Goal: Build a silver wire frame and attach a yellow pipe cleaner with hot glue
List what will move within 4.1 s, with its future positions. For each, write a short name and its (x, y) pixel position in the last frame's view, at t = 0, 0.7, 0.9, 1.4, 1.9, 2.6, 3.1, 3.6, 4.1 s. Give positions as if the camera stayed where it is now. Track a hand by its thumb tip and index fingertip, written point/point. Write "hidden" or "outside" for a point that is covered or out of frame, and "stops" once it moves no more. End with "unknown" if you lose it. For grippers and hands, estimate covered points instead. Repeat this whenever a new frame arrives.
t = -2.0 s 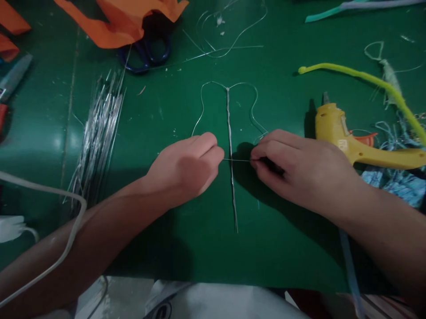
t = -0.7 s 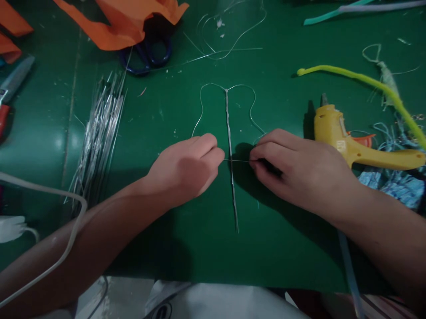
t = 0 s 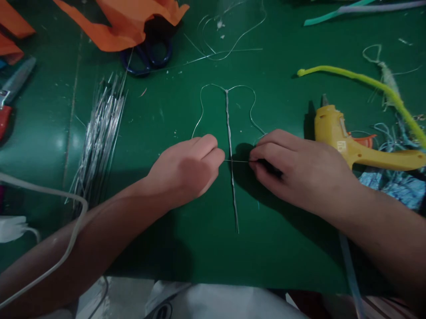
left hand: (215, 162)/(213, 164) (215, 161)/(213, 163) (216, 161)/(215, 162) (222, 161)/(219, 158) (191, 133)/(191, 118) (194, 136)/(198, 119) (241, 206)/(237, 207) (235, 220)/(229, 225) (240, 224)/(229, 229)
right hand: (255, 161)/(253, 163) (254, 162)/(253, 162) (254, 161)/(252, 162) (252, 163)/(252, 158) (257, 186)/(235, 187) (241, 189)/(231, 187) (287, 155)/(274, 139) (302, 145)/(286, 128) (304, 147)/(289, 135)

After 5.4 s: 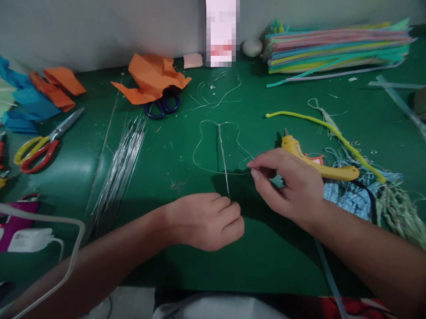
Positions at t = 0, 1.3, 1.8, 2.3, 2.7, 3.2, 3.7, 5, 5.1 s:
silver wire frame: (224, 163) (237, 136) (233, 138) (237, 137) (237, 137) (236, 139) (235, 140) (231, 144) (231, 146)
left hand: (238, 225)/(234, 222) (231, 179)/(226, 182) (224, 166)/(221, 168) (201, 146)/(207, 153) (200, 140)/(202, 161) (196, 137)/(204, 162) (199, 138)/(204, 165) (238, 181)/(230, 180) (237, 181)/(229, 181)
right hand: (257, 172)/(250, 172) (236, 180)/(237, 190) (233, 184)/(234, 193) (234, 181)/(233, 188) (233, 182)/(234, 188) (233, 182)/(232, 189) (232, 185)/(231, 190) (232, 189)/(230, 198) (230, 190)/(231, 200)

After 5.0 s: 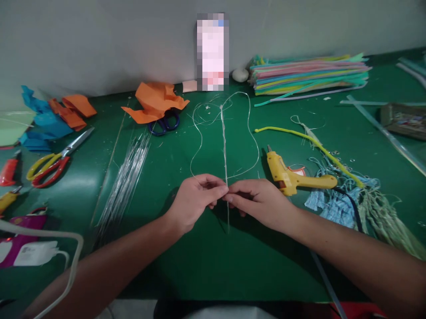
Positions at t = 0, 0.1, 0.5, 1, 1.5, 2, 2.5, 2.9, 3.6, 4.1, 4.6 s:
silver wire frame: (225, 157) (226, 159) (229, 168) (221, 173) (222, 173) (220, 173) (220, 173) (219, 176) (219, 179) stops
left hand: (232, 190)/(225, 189) (231, 190)/(224, 190) (230, 192)/(224, 193) (218, 198)/(206, 210) (226, 215)/(222, 211) (205, 179)/(206, 176) (206, 184)/(205, 186) (204, 188)/(202, 192) (201, 168)/(205, 161) (202, 170)/(206, 159) (203, 173)/(206, 161)
right hand: (226, 197)/(225, 206) (225, 198)/(227, 207) (224, 199)/(237, 213) (227, 199)/(229, 209) (234, 189)/(232, 192) (275, 162)/(262, 164) (272, 158)/(262, 158) (268, 163)/(259, 161) (226, 212)/(218, 192) (225, 211)/(217, 192) (329, 128)/(336, 128)

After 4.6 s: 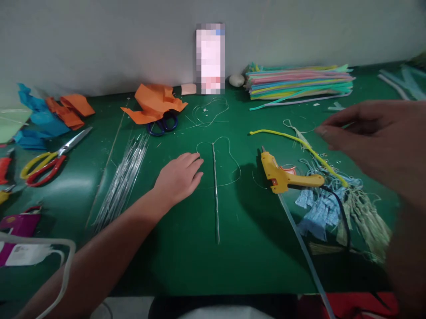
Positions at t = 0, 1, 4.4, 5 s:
thin silver wire strand: hidden hidden (310, 114) (297, 122)
right hand: (315, 131)/(322, 132) (316, 148)/(319, 157) (304, 111)/(316, 111) unknown

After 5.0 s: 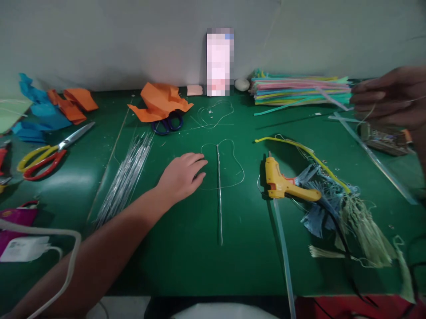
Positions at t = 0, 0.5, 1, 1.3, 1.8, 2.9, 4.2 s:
thin silver wire strand: (300, 128) (284, 139) (218, 168) (217, 167) (216, 167) (229, 117) (238, 158)
left hand: (204, 173)/(208, 163) (194, 155)/(197, 148) (205, 153)/(208, 132) (202, 167)/(220, 145) (201, 153)/(211, 161) (178, 140)/(186, 143) (218, 178)/(223, 188)

